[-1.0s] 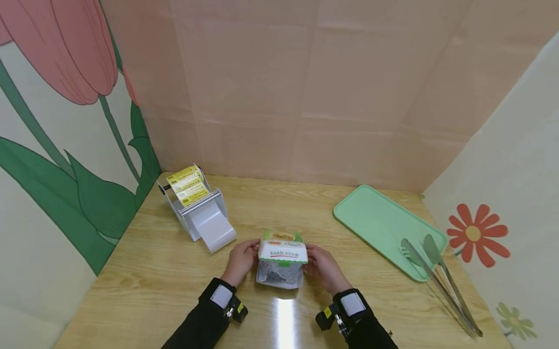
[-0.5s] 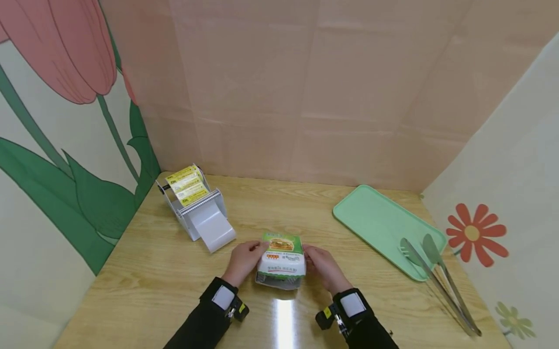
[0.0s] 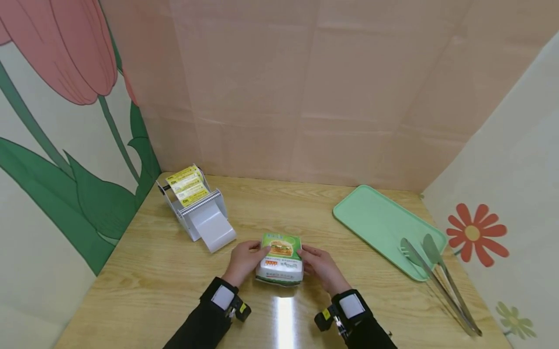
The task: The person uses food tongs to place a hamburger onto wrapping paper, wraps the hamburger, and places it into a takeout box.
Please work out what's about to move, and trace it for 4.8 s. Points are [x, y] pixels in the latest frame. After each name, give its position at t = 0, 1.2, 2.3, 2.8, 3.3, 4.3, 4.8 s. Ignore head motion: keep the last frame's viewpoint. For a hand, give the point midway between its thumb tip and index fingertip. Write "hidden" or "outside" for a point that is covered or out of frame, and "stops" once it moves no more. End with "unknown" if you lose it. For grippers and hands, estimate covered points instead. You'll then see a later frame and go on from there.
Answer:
green and white burger takeout box: [280, 259] [280, 255] [282, 246] stops
left hand: [280, 245] [281, 259] [284, 243] [282, 243] [282, 242] [283, 246] [286, 248]

